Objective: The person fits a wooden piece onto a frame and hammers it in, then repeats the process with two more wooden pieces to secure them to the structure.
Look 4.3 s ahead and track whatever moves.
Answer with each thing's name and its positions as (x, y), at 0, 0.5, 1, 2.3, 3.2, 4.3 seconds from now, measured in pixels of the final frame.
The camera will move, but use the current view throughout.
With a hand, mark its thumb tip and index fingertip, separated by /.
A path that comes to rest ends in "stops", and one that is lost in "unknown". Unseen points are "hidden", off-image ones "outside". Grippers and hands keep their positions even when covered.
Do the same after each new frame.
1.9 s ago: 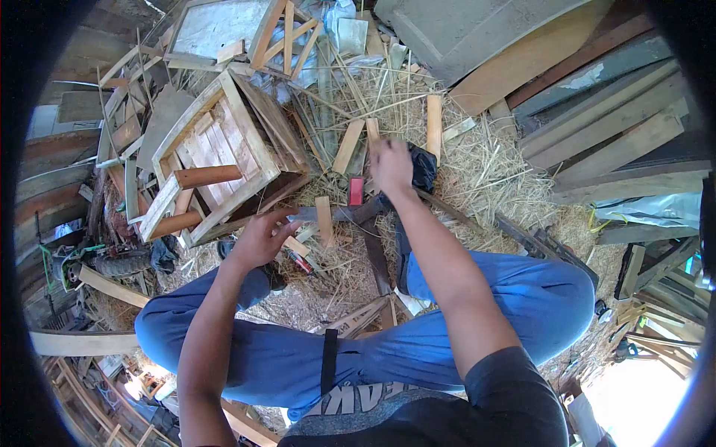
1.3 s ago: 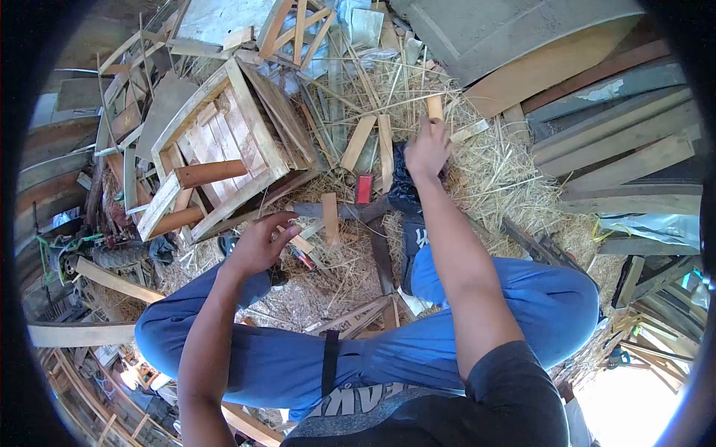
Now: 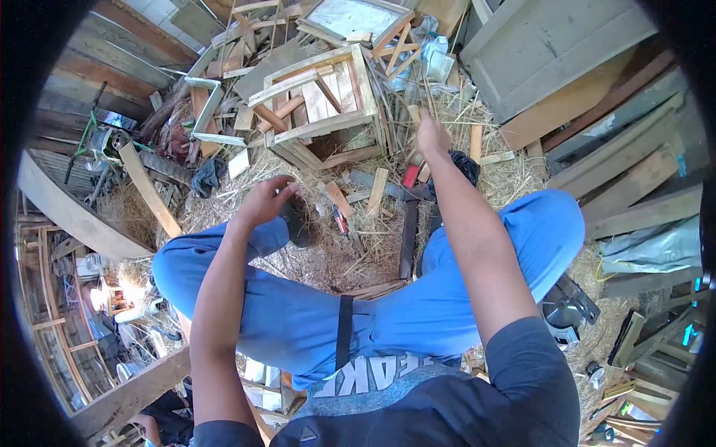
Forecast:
light tan wooden slat: (417, 121) (405, 58) (367, 35) (286, 51) (288, 57) hidden
left hand: (296, 184)/(292, 179) (260, 155)/(258, 145) (206, 113)/(207, 112) (243, 76)/(249, 69) (249, 76)/(253, 70) (219, 175)/(218, 174)
right hand: (420, 125)/(420, 113) (406, 50)/(457, 8) (364, 17)/(381, 10) (333, 29)/(331, 33) (329, 40)/(327, 41) (325, 167)/(345, 154)

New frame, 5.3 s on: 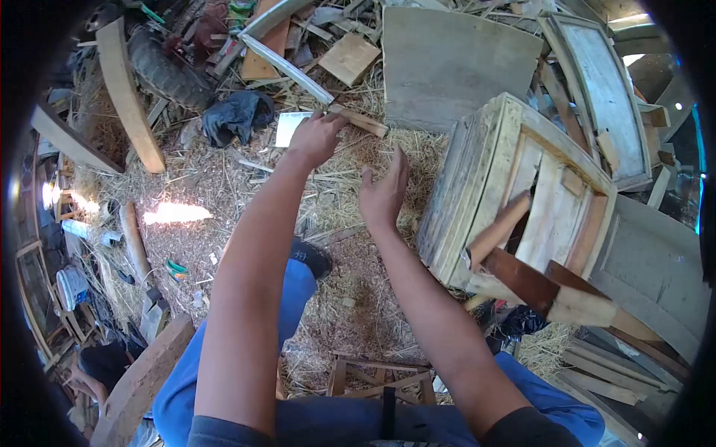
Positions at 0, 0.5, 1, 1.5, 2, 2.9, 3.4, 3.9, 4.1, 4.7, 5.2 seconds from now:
weathered wooden strip: (358, 120) (350, 120) (339, 56) (669, 371) (656, 309) (646, 330) (644, 341) (615, 316) (572, 324) (541, 310) (547, 303)
wooden-handled hammer: hidden hidden hidden hidden hidden hidden hidden (554, 414) (554, 414) (519, 327) (566, 344)
left hand: (336, 136)/(343, 116) (347, 129)/(353, 115) outside unknown
right hand: (365, 165)/(399, 142) (357, 222)/(375, 187) (428, 390)/(425, 392) (628, 419)/(658, 391) (655, 342)/(647, 337) (666, 372)/(671, 362) (661, 380)/(664, 378) (649, 331)/(659, 311) (610, 317)/(613, 302) (517, 336)/(527, 326) (564, 349)/(568, 334)

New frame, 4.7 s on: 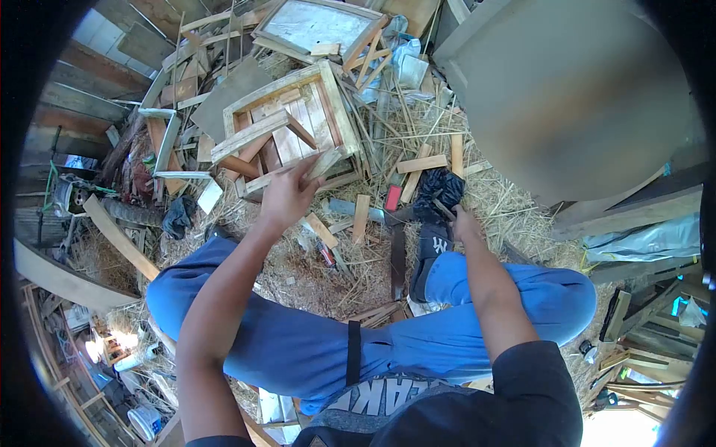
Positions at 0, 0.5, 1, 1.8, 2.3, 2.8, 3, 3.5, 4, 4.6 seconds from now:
wooden-handled hammer: (446, 211) (462, 178) (378, 186) (372, 185) (364, 189) (355, 191) (352, 191) (378, 157) (385, 174) (363, 196)
left hand: (321, 179)/(316, 155) (314, 170)/(315, 146) (313, 169)/(314, 145) (311, 169)/(312, 144) (313, 169)/(313, 144) (311, 169)/(313, 144) (308, 166)/(311, 143) (302, 168)/(312, 147) (312, 166)/(320, 143) (317, 165)/(321, 140)
right hand: (453, 220)/(457, 206) (475, 184)/(468, 172) (379, 192)/(380, 167) (373, 191)/(370, 168) (366, 192)/(364, 169) (362, 194)/(365, 170) (351, 197)/(358, 168) (407, 166)/(390, 130) (388, 184)/(388, 154) (361, 198)/(369, 172)

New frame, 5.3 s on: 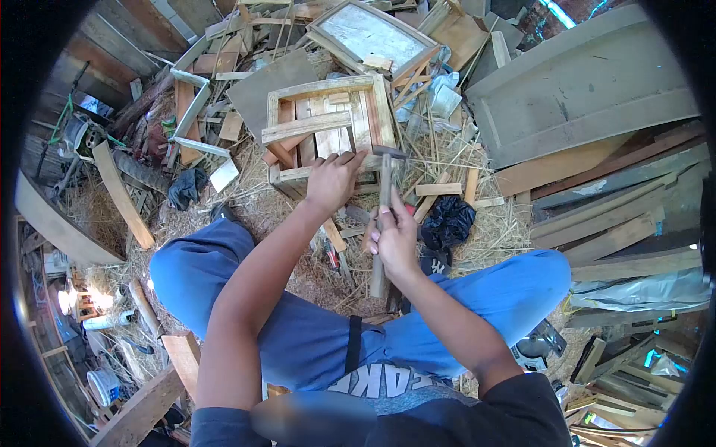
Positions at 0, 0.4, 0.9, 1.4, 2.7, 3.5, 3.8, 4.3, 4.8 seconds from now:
wooden-handled hammer: (384, 205) (390, 204) (388, 199) (389, 203) (422, 175) stops
left hand: (357, 168)/(364, 149) (355, 168)/(361, 148) (355, 169)/(362, 147) (353, 169)/(361, 148) (356, 169)/(355, 161) stops
right hand: (381, 205)/(390, 181) (389, 199)/(399, 178) (387, 197)/(392, 176) (392, 199)/(403, 180) (441, 198)/(428, 167) (444, 196)/(425, 167) stops

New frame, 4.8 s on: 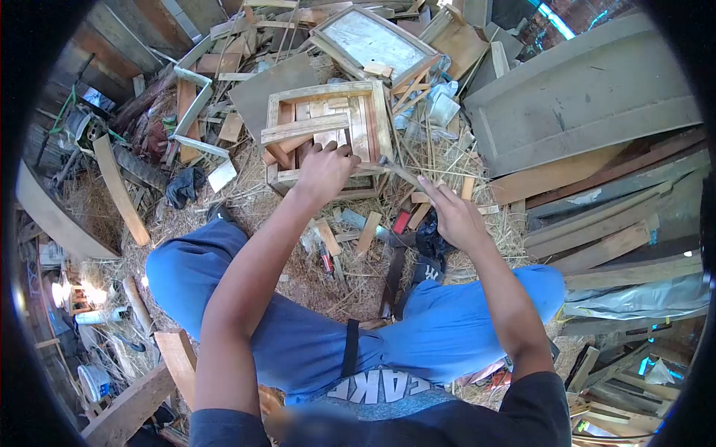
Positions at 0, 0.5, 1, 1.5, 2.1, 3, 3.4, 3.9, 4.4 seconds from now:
weathered wooden strip: (362, 170) (362, 169) (365, 166) (366, 165) (367, 164) (364, 166) (366, 165) (367, 166) (393, 175)
wooden-handled hammer: (415, 182) (422, 176) (420, 187) (416, 204) (417, 194) (407, 185) (424, 186) (432, 177) (456, 162)
left hand: (349, 167)/(353, 160) (347, 170)/(353, 159) (351, 173)/(360, 150) (354, 172)/(362, 153) (357, 172)/(362, 152) (359, 177)/(361, 157) (359, 178)/(362, 158) (358, 176)/(363, 156) (382, 185)/(397, 165)
right hand: (443, 205)/(423, 171) (439, 199)/(430, 165) (422, 195)/(420, 171) (418, 206)/(416, 183) (419, 203)/(421, 176) (424, 218)/(414, 180) (432, 216)/(427, 173) (432, 194)/(435, 165) (438, 163)/(433, 160)

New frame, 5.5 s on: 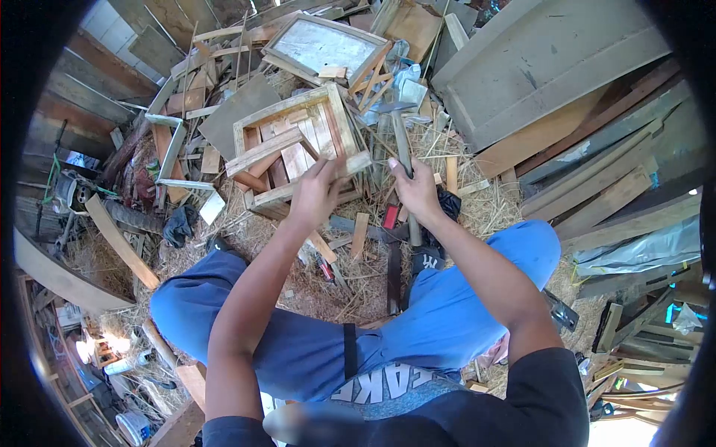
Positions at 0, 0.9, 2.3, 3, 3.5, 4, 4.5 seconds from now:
weathered wooden strip: (346, 167) (345, 167) (343, 162) (361, 172) (374, 167) (374, 167) (372, 159)
wooden-handled hammer: (405, 160) (399, 169) (401, 169) (408, 160) (423, 159) stops
left hand: (342, 179)/(343, 157) (338, 175)/(342, 157) (338, 163)/(338, 158) (341, 167)/(335, 171) (338, 162)/(342, 164) (339, 162)/(340, 163) (338, 166)/(335, 159)
right hand: (392, 162)/(394, 169) (404, 189)/(407, 162) (390, 172)/(391, 169) (391, 153)/(393, 167) (410, 145)/(413, 160) (413, 147)/(415, 158) (410, 155)/(408, 143)

